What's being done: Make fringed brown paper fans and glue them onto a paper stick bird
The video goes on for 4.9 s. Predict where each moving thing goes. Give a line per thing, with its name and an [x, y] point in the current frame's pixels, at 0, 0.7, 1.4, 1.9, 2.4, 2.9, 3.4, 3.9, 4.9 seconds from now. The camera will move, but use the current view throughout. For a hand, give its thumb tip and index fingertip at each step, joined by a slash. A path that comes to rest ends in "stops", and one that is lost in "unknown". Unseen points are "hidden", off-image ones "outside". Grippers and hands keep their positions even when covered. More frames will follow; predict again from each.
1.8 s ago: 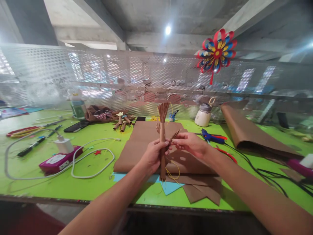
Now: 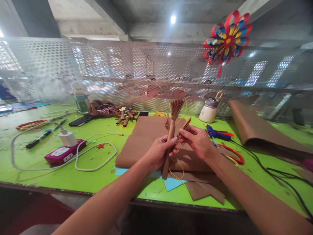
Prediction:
right hand: [182, 132]/[181, 134] [182, 131]/[182, 133] [182, 131]/[182, 133] [181, 131]/[182, 133] [181, 130]/[182, 132] [180, 130]/[181, 132] [180, 130]/[181, 132] [180, 131]/[181, 131] [185, 121]/[184, 126]

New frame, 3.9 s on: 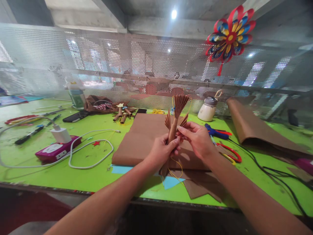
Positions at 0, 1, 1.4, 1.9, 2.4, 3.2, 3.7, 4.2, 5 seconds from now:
brown paper stick bird: [172, 136] [172, 134] [171, 134] [170, 134] [166, 135] [159, 136] [145, 138] [138, 139] [165, 135]
small fringed brown paper fan: [183, 123] [182, 122] [182, 122] [179, 122] [174, 120] [163, 120] hidden hidden hidden
left hand: [182, 139]/[181, 141] [181, 139]/[177, 140] [180, 139]/[177, 140] [179, 138]/[175, 140] [170, 133]/[173, 139] [162, 130]/[164, 132] [149, 128]/[150, 129] [141, 136]/[136, 142] [169, 143]/[166, 141]
right hand: [179, 129]/[180, 129] [185, 119]/[184, 124] [183, 120]/[183, 125] [186, 121]/[183, 128] [172, 135]/[173, 141] [169, 144]/[168, 151] [162, 159]/[161, 157] [167, 176]/[162, 157] [165, 169]/[163, 158]

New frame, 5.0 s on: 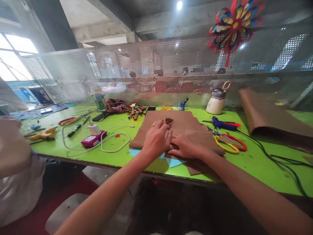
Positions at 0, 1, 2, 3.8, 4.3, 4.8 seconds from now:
brown paper stick bird: [165, 125] [131, 128] stops
light blue paper sheet: [174, 162] [174, 162] [174, 162] hidden hidden [186, 138]
left hand: [169, 132]/[168, 131] [124, 132]/[123, 136] [171, 151]/[176, 138] [168, 141]/[173, 138] [178, 135]/[181, 123] [170, 122]/[170, 121]
right hand: [170, 154]/[168, 146] [168, 155]/[166, 146] [180, 144]/[176, 138] unknown

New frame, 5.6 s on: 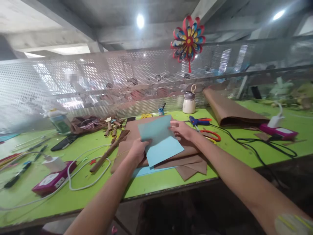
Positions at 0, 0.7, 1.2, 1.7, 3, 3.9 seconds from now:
light blue paper sheet: [160, 140] [158, 137] [158, 131] [162, 135] stops
left hand: [154, 140]/[153, 137] [151, 138]/[152, 135] [150, 135]/[153, 135] [147, 131]/[158, 132] [157, 140]/[156, 134] [157, 140]/[154, 133]
right hand: [169, 129]/[167, 124] [176, 141]/[168, 133] [173, 136]/[172, 141] [171, 134]/[176, 139] [172, 133]/[174, 125] [173, 134]/[174, 126]

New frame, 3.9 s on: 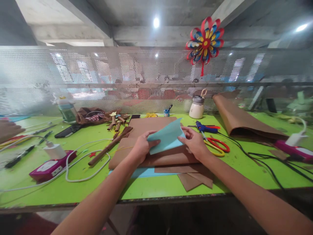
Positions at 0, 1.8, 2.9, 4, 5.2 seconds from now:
light blue paper sheet: [166, 137] [167, 142] [169, 144] [166, 142] [167, 142]
left hand: [162, 141]/[159, 133] [154, 145]/[154, 137] [178, 172]/[176, 154] [177, 170]/[173, 154] [173, 169]/[168, 160]
right hand: [179, 137]/[180, 129] [178, 143]/[178, 145] [179, 143]/[179, 135] [180, 167]/[174, 155] [180, 166]/[172, 157]

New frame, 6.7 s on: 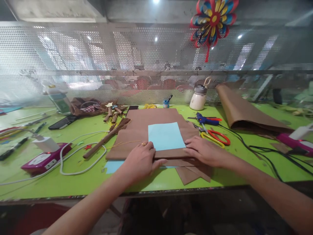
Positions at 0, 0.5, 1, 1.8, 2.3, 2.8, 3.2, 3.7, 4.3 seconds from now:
left hand: [165, 160]/[155, 158] [157, 147]/[154, 148] [156, 145]/[159, 143] unknown
right hand: [186, 151]/[187, 152] [172, 141]/[168, 135] [176, 143]/[171, 133] [179, 140]/[171, 138] [181, 140]/[181, 146] [178, 137]/[175, 128] [176, 136]/[178, 124] [175, 137]/[176, 129] [176, 137]/[176, 130]

